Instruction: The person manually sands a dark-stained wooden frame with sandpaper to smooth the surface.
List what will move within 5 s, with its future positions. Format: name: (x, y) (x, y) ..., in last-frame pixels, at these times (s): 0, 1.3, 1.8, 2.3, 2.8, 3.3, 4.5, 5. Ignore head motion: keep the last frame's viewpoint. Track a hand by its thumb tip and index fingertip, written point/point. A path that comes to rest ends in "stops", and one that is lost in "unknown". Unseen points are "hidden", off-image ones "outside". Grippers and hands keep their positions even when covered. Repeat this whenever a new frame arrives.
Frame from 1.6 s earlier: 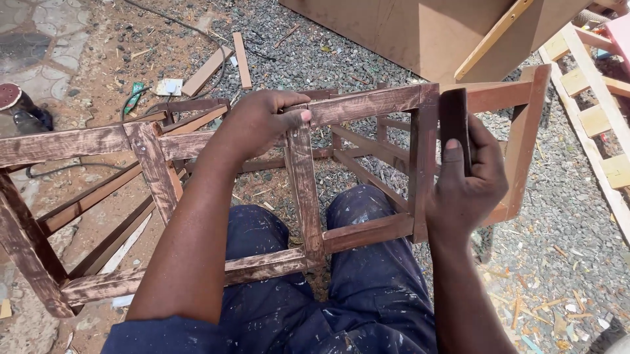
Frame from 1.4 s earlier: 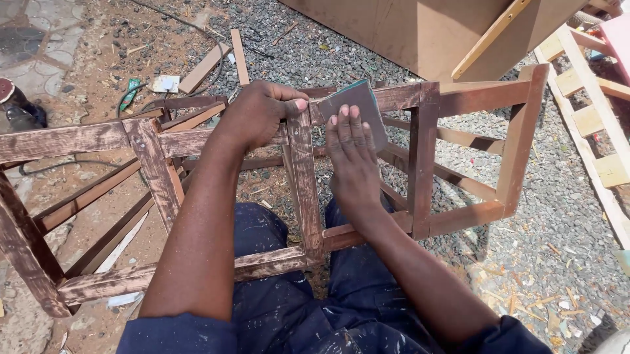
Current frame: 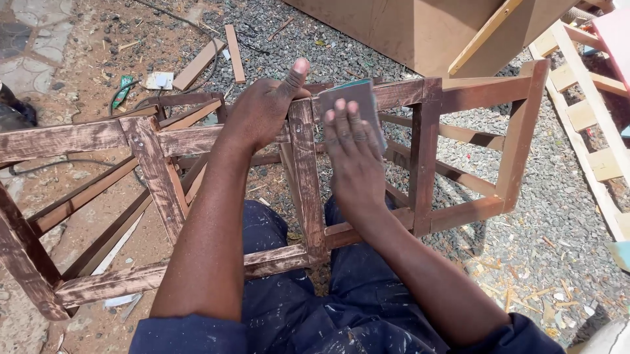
folded sandpaper: (352, 114) (347, 113) (321, 128) (318, 125) (315, 127) (315, 126) (429, 198) (469, 225)
left hand: (298, 66)/(306, 104) (304, 64)/(308, 93) (302, 60)/(309, 95) (303, 63)/(305, 103) (292, 58)/(304, 88) (295, 63)/(306, 94) (319, 131)/(310, 90) (398, 230)/(410, 211)
right hand: (352, 159)/(330, 114) (358, 161)/(323, 114) (318, 170)/(291, 131) (316, 168)/(288, 130) (315, 167)/(284, 131) (307, 173)/(286, 129) (427, 217)/(430, 182) (470, 238)/(468, 207)

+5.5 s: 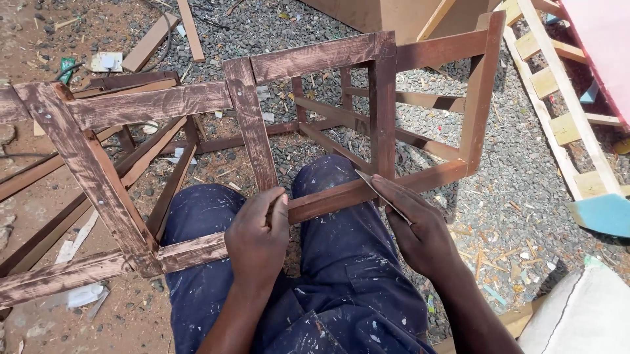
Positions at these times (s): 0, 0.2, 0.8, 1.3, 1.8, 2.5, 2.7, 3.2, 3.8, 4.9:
folded sandpaper: (382, 196) (341, 196) (313, 199) (322, 195) (313, 190) (312, 194) (310, 203) (312, 198) (307, 206) (346, 187)
dark-stained wooden frame: (254, 138) (262, 144) (270, 138) (271, 142) (269, 138) (268, 138) (267, 137) (268, 140) (272, 141) (267, 140)
left hand: (279, 197)/(280, 184) (299, 223)/(261, 192) (300, 224)/(276, 212) (301, 226)/(276, 213) (301, 225)/(277, 213) (297, 225)/(274, 209) (296, 223)/(275, 212) (298, 224)/(275, 213) (300, 216)/(278, 211) (302, 226)/(273, 212)
right hand: (386, 209)/(371, 178) (351, 220)/(330, 192) (316, 217)/(293, 207) (310, 214)/(300, 202) (305, 203)/(297, 191) (304, 204)/(289, 190) (310, 218)/(290, 200) (309, 209)/(295, 198) (313, 213)/(295, 189) (339, 196)/(327, 185)

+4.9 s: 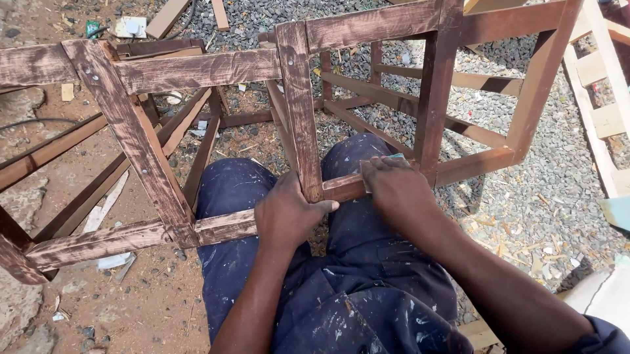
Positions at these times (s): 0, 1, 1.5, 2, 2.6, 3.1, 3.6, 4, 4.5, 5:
folded sandpaper: (384, 169) (347, 184) (350, 181) (382, 168) (352, 175) (362, 171) (353, 177) (363, 176) (373, 172) (389, 170)
left hand: (335, 207)/(304, 192) (327, 208)/(310, 190) (330, 204)/(307, 188) (335, 205)/(303, 186) (336, 204)/(306, 188) (335, 207)/(307, 191) (336, 206)/(306, 193) (337, 209)/(307, 193) (332, 207)/(305, 188) (345, 204)/(320, 174)
right hand: (378, 178)/(363, 166) (343, 200)/(323, 192) (337, 193)/(325, 178) (384, 180)/(366, 168) (344, 183)/(335, 177) (354, 176)/(346, 172) (349, 189)/(339, 179) (354, 189)/(343, 183) (363, 182)/(358, 172) (407, 200)/(379, 156)

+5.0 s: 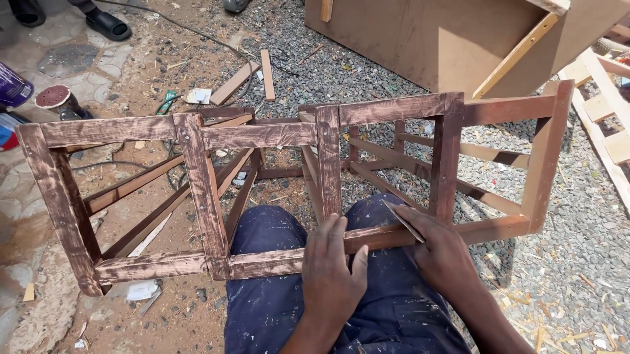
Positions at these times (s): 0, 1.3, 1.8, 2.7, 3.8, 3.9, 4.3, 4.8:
folded sandpaper: (406, 222) (410, 229) (407, 229) (405, 223) (417, 223) (419, 224) (408, 226) (407, 221)
left hand: (364, 250)/(343, 220) (400, 243)/(403, 221) (422, 248)/(404, 227) (414, 255)/(407, 225) (421, 232)/(422, 224) (421, 237)/(421, 228) (426, 244)/(412, 219) (423, 237)/(413, 215)
right hand: (422, 252)/(397, 208) (463, 196)/(464, 184) (454, 174)/(441, 181) (459, 173)/(443, 174) (454, 178)/(438, 176) (454, 179)/(439, 176) (454, 178)/(438, 178) (457, 178)/(439, 172)

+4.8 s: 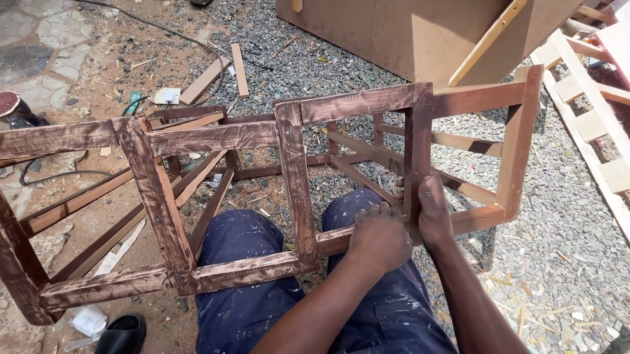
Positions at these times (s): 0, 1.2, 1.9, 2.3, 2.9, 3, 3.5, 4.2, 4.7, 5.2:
folded sandpaper: (384, 220) (379, 227) (384, 224) (378, 222) (392, 221) (386, 226) (378, 237) (390, 233) (369, 236) (418, 243)
dark-stained wooden frame: (298, 185) (298, 183) (295, 183) (294, 180) (291, 181) (291, 181) (288, 184) (295, 181) (285, 179) (307, 180)
left hand: (400, 236)/(390, 213) (386, 248)/(389, 219) (396, 236)/(390, 215) (398, 239)/(388, 223) (397, 228)/(392, 217) (386, 231)/(383, 223) (382, 250)/(386, 233) (399, 238)/(396, 221) (374, 246)/(375, 226) (419, 295)/(412, 232)
right hand: (431, 176)/(414, 168) (429, 180)/(414, 170) (431, 179)/(415, 169) (428, 178)/(414, 168) (428, 180)/(413, 168) (428, 179)/(413, 168) (426, 184)/(412, 170) (426, 180)/(414, 167) (406, 200)/(419, 181) (409, 274)/(404, 241)

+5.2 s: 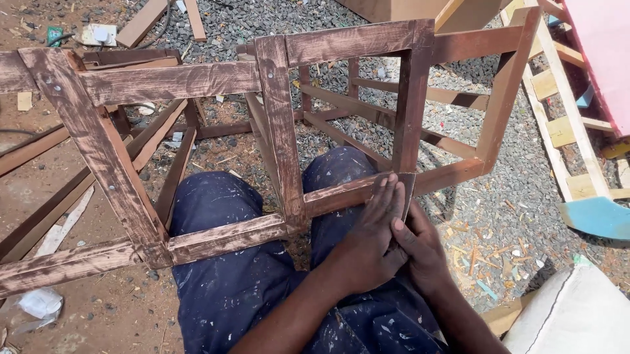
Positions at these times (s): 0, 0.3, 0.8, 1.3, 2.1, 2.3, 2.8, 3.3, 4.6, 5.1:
folded sandpaper: (403, 195) (403, 190) (357, 179) (366, 178) (361, 178) (347, 183) (329, 186) hidden (331, 191) (324, 191)
left hand: (404, 245)/(397, 184) (390, 241)/(386, 183) (334, 209)/(337, 195) (326, 215)/(269, 180) (323, 216)/(271, 189) (323, 218)/(271, 190) (315, 216)/(271, 187) (324, 214)/(268, 183) (312, 207)/(266, 179) (307, 211)/(266, 179)
right hand: (395, 226)/(386, 195) (421, 197)/(410, 174) (375, 211)/(352, 186) (371, 201)/(345, 182) (356, 191)/(338, 178) (348, 197)/(328, 189) (316, 201)/(300, 185) (327, 199)/(332, 189) (319, 207)/(299, 192) (321, 218)/(297, 199)

